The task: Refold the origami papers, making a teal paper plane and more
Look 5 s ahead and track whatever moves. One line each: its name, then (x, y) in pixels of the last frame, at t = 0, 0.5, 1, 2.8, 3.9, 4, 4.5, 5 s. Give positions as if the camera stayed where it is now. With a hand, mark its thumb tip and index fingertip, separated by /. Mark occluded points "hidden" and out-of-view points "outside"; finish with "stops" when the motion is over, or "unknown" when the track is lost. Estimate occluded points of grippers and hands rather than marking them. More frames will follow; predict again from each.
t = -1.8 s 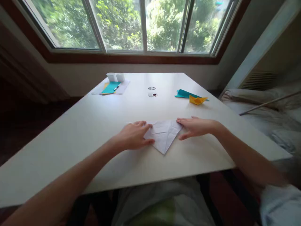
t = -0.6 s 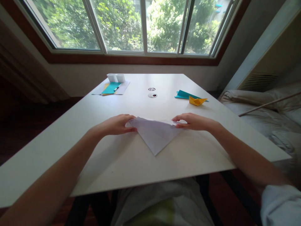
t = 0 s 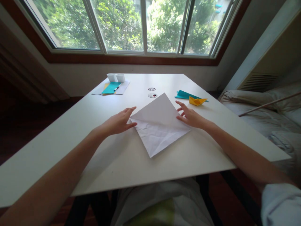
white origami paper: (159, 124) (158, 123) (157, 128) (158, 122) (161, 134) stops
left hand: (137, 124)/(136, 107) (140, 127)/(140, 122) (138, 125)/(141, 116) unknown
right hand: (178, 117)/(175, 102) (175, 127)/(173, 123) (175, 121)/(172, 115) (179, 121)/(180, 120) (175, 125)/(177, 123) (172, 126)/(175, 123) (165, 147)/(158, 126) (165, 148)/(162, 124)

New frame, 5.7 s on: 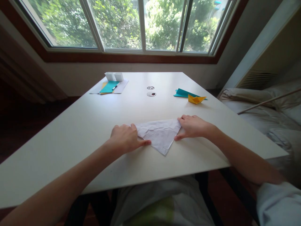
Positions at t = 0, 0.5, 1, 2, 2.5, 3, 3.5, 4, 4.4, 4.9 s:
white origami paper: (160, 133) (157, 130) (158, 124) (154, 117) (155, 116) (154, 119) (160, 123) (168, 137) (161, 112) (154, 112)
left hand: (152, 141)/(134, 132) (144, 131)/(137, 117) (134, 113)/(128, 109) (141, 113)/(140, 111) (141, 116)/(140, 112) (141, 115)/(140, 110) (144, 117)/(145, 112) (148, 122)/(152, 113) (135, 104)/(137, 103) (142, 114)/(143, 109)
right hand: (174, 139)/(178, 124) (178, 132)/(172, 118) (174, 117)/(173, 115) (175, 110)/(174, 104) (174, 112)/(172, 108) (173, 115)/(171, 110) (180, 102)/(176, 103) (176, 115)/(169, 110) (180, 104)/(179, 100) (174, 109)/(172, 104)

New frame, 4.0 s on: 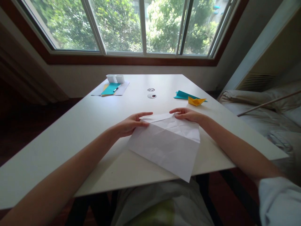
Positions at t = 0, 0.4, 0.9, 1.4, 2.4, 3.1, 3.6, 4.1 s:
white origami paper: (168, 138) (162, 114) (155, 114) (154, 116) (155, 118) (155, 123) (153, 120) (157, 128)
left hand: (149, 124)/(152, 114) (136, 106)/(138, 104) (143, 116)/(144, 110) (142, 114)/(141, 107) (145, 115)/(144, 109) (145, 114)/(144, 111) (147, 114)/(145, 111) (152, 116)/(151, 110)
right hand: (176, 117)/(169, 112) (180, 106)/(179, 102) (174, 111)/(172, 106) (173, 113)/(171, 106) (171, 114)/(169, 107) (171, 113)/(170, 110) (169, 114)/(167, 114) (168, 114)/(168, 113)

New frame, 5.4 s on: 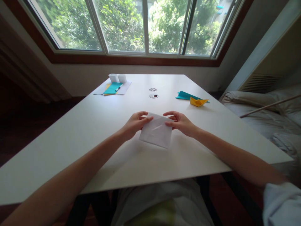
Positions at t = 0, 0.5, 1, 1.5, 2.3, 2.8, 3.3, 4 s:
white origami paper: (157, 130) (157, 143) (154, 134) (153, 123) (162, 126) (158, 123) (160, 125) (160, 131)
left hand: (155, 118)/(152, 117) (159, 126)/(152, 130) (155, 119)/(150, 123) (148, 113)/(145, 114) (154, 135)/(162, 135) (155, 138)/(163, 135) (155, 138)/(159, 137) (156, 134)/(155, 126)
right hand: (165, 123)/(163, 116) (163, 126)/(160, 127) (164, 125)/(163, 126) (163, 128)/(161, 125) (170, 120)/(167, 118) (163, 142)/(157, 126) (167, 129)/(163, 121) (166, 131)/(163, 121)

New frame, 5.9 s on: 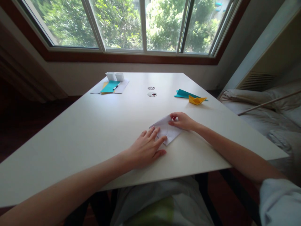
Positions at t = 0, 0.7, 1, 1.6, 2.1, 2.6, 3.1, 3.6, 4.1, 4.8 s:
left hand: (166, 151)/(166, 139) (166, 151)/(166, 138) (166, 151)/(166, 137) (166, 151)/(165, 135) (166, 152)/(166, 136) (163, 146)/(164, 133) (156, 135)/(158, 133) (154, 133)/(157, 127) stops
right hand: (170, 123)/(168, 120) (169, 130)/(163, 127) (170, 129)/(164, 128) (166, 131)/(164, 128) (167, 125)/(167, 127) (169, 125)/(164, 121) (168, 127)/(161, 123) (175, 126)/(166, 123) (175, 126)/(167, 124) (173, 124)/(167, 125)

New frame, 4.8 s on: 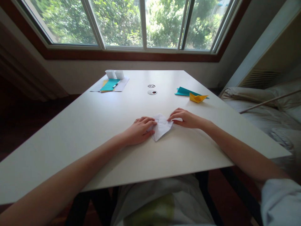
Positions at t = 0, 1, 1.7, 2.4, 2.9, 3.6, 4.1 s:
left hand: (154, 131)/(158, 124) (158, 132)/(161, 124) (157, 132)/(162, 126) (158, 132)/(162, 126) (157, 132)/(161, 126) (157, 132)/(162, 126) (158, 133)/(164, 130)
right hand: (173, 122)/(167, 122) (166, 120)/(166, 120) (163, 128)/(166, 127) (162, 137)/(165, 133) (163, 138)/(165, 133) (162, 139)/(164, 133) (169, 125)/(162, 124)

